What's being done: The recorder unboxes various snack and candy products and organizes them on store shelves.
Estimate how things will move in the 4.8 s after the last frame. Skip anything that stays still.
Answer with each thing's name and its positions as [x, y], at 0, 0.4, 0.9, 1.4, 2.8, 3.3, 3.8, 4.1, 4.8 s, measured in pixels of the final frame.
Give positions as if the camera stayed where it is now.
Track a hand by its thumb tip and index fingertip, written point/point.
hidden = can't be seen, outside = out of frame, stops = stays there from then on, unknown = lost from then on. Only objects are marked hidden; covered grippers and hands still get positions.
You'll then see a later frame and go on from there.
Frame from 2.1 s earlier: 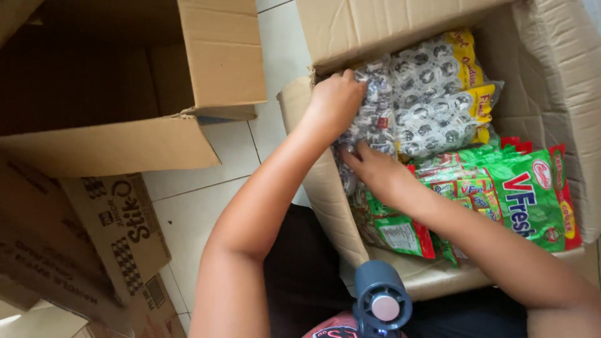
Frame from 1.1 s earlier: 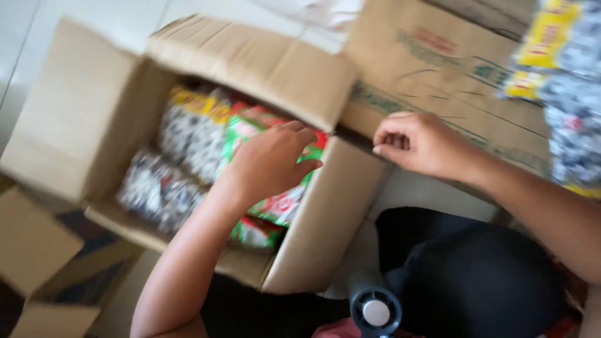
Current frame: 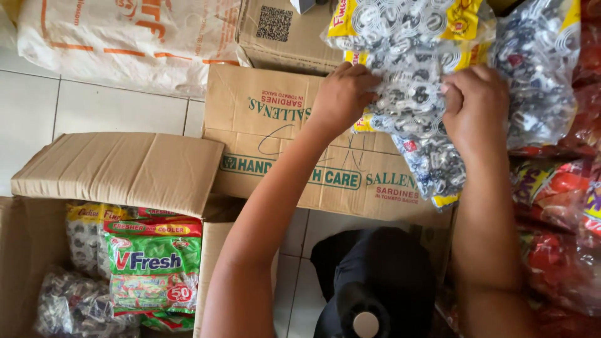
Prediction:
yellow-edged candy bag: [418, 92] [398, 95] [276, 216] [42, 309] [99, 258] [80, 274] stops
yellow-edged candy bag: hidden hidden [418, 106] [418, 106] [418, 106] [418, 106] [418, 106] [443, 98] [410, 115]
left hand: [374, 97]/[379, 79] [348, 119]/[344, 115] [226, 206]/[218, 204] outside [104, 268]/[76, 244] [60, 272]/[38, 250] [290, 187]/[285, 159] [398, 127]/[395, 108] [370, 132]/[374, 128]
right hand: [450, 88]/[448, 90] [423, 124]/[422, 121] [314, 191]/[311, 185] [91, 265]/[95, 261] [125, 264]/[97, 249] [159, 266]/[161, 261] [349, 173]/[349, 167] [466, 121]/[466, 108] [444, 127]/[438, 126]

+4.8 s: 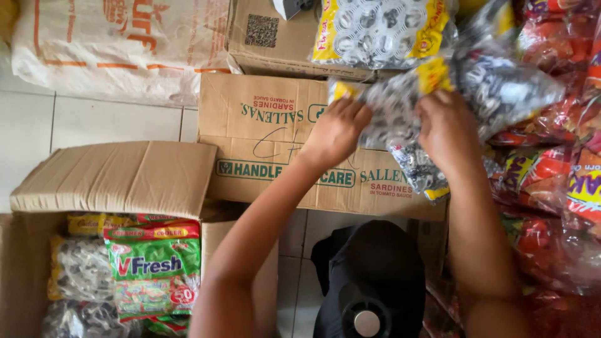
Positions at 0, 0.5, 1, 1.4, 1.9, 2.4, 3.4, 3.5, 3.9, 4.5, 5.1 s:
yellow-edged candy bag: [394, 105] [313, 167] [209, 221] outside [42, 239] [94, 221] [77, 241] stops
clear bag of blue-white candies: [421, 169] [421, 169] [421, 169] [421, 169] [421, 169] [421, 169] [421, 169] [421, 169] [444, 155] [406, 182] [134, 281]
left hand: [358, 123]/[361, 119] [292, 190]/[289, 176] [162, 231]/[159, 226] outside [50, 249]/[30, 236] [94, 228]/[67, 209] [257, 215]/[251, 187] [303, 195]/[303, 169] [393, 142]/[423, 120] [365, 168]/[364, 165] [104, 262]/[115, 250]
right hand: [428, 114]/[421, 114] [339, 154]/[335, 145] [254, 193]/[251, 190] [25, 259]/[26, 255] [71, 235]/[68, 228] [131, 223]/[101, 205] [336, 190]/[341, 180] [376, 183]/[383, 172] [436, 177]/[460, 161] [413, 192]/[414, 191] [194, 243]/[191, 238]

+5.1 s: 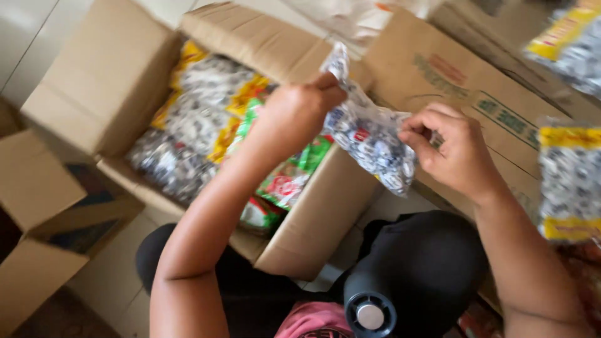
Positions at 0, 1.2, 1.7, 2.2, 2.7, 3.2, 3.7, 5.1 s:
clear bag of blue-white candies: [366, 131] [212, 77] [219, 76] [227, 81] stops
yellow-edged candy bag: [571, 183] [571, 183] [571, 183] [571, 183] [575, 189] [565, 195] [520, 189] [187, 124]
left hand: [321, 107]/[336, 102] [215, 79]/[199, 47] [214, 72]/[199, 46] [352, 115]/[356, 79] [534, 158]/[552, 142] [563, 158]/[576, 162] [494, 173]/[513, 156] [119, 104]/[120, 97]
right hand: [405, 134]/[408, 128] [247, 105]/[229, 67] [255, 97]/[252, 74] [413, 139]/[413, 131] [576, 206]/[591, 205] [583, 222]/[588, 223] [542, 223]/[556, 216] [225, 132]/[231, 126]

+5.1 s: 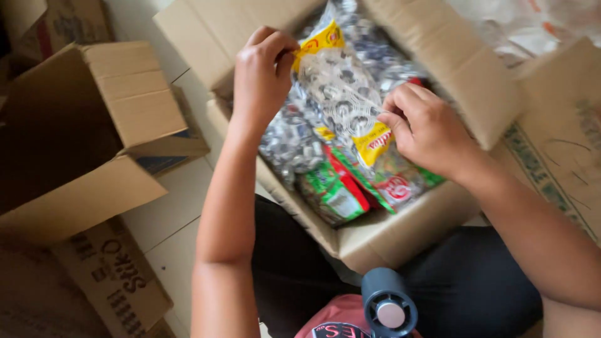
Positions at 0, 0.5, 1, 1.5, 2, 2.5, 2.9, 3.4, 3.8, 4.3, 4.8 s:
yellow-edged candy bag: [343, 94] [320, 94] [324, 96] [302, 79] stops
yellow-edged candy bag: outside outside outside outside outside outside [551, 208] [555, 214] [514, 204] [305, 118] [266, 126]
left hand: [286, 52]/[293, 45] [318, 107]/[308, 58] [318, 111]/[311, 68] [539, 206]/[545, 162] outside outside [592, 206]/[596, 170] [560, 195]/[591, 196] [525, 197]/[534, 184] [247, 95]/[252, 80] [230, 117]/[233, 81]
right hand: [383, 116]/[393, 112] [337, 121]/[336, 103] [347, 124]/[346, 108] [547, 198]/[547, 186] outside outside outside outside outside [341, 143]/[349, 135] [261, 158]/[263, 137]

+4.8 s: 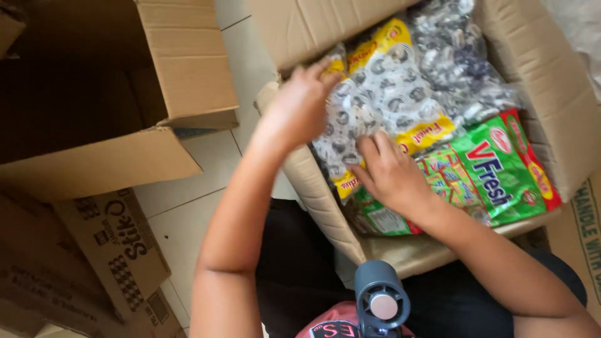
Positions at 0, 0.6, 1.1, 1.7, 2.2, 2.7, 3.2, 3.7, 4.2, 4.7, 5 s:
Universal Robina cardboard box: [418, 127] [418, 127] [418, 127] [418, 127] [418, 127] [418, 127] [418, 127] [418, 127] [418, 127] [414, 136] [401, 151]
yellow-edged candy bag: [346, 127] [336, 123] [333, 113] stops
yellow-edged candy bag: outside outside outside outside outside outside [562, 228] [394, 201] [375, 196] [361, 192] [361, 192]
left hand: [323, 115]/[339, 77] [322, 139]/[345, 86] [547, 207]/[578, 163] outside outside outside [591, 206]/[600, 205] [380, 181]/[387, 183] [370, 193]/[368, 182] [430, 276]/[435, 239] [415, 286]/[453, 282]
right hand: [352, 167]/[361, 147] [342, 167]/[349, 143] [521, 227]/[521, 216] outside outside outside [598, 279]/outside [417, 244]/[426, 237] [381, 228]/[378, 225] [533, 206]/[549, 197] [539, 237]/[528, 225]

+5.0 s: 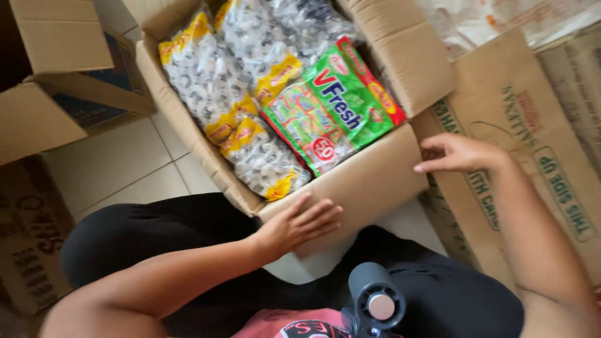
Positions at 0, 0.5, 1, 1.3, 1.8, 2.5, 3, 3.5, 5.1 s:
Universal Robina cardboard box: [277, 103] [280, 85] [285, 80] [280, 83] [298, 81] [291, 84] [283, 92] [265, 72] outside
left hand: [306, 236]/[338, 224] [239, 171]/[202, 153] [228, 205]/[249, 225] [217, 228]/[210, 224] [337, 127]/[319, 87] [287, 113]/[276, 91] [236, 57]/[219, 22] outside/[168, 10] outside
right hand: [422, 174]/[417, 167] [329, 122]/[324, 87] [276, 164]/[257, 126] [281, 168]/[263, 130] [425, 43]/[432, 35] [309, 104]/[295, 81] [233, 62]/[230, 12] [241, 72]/[237, 33] outside

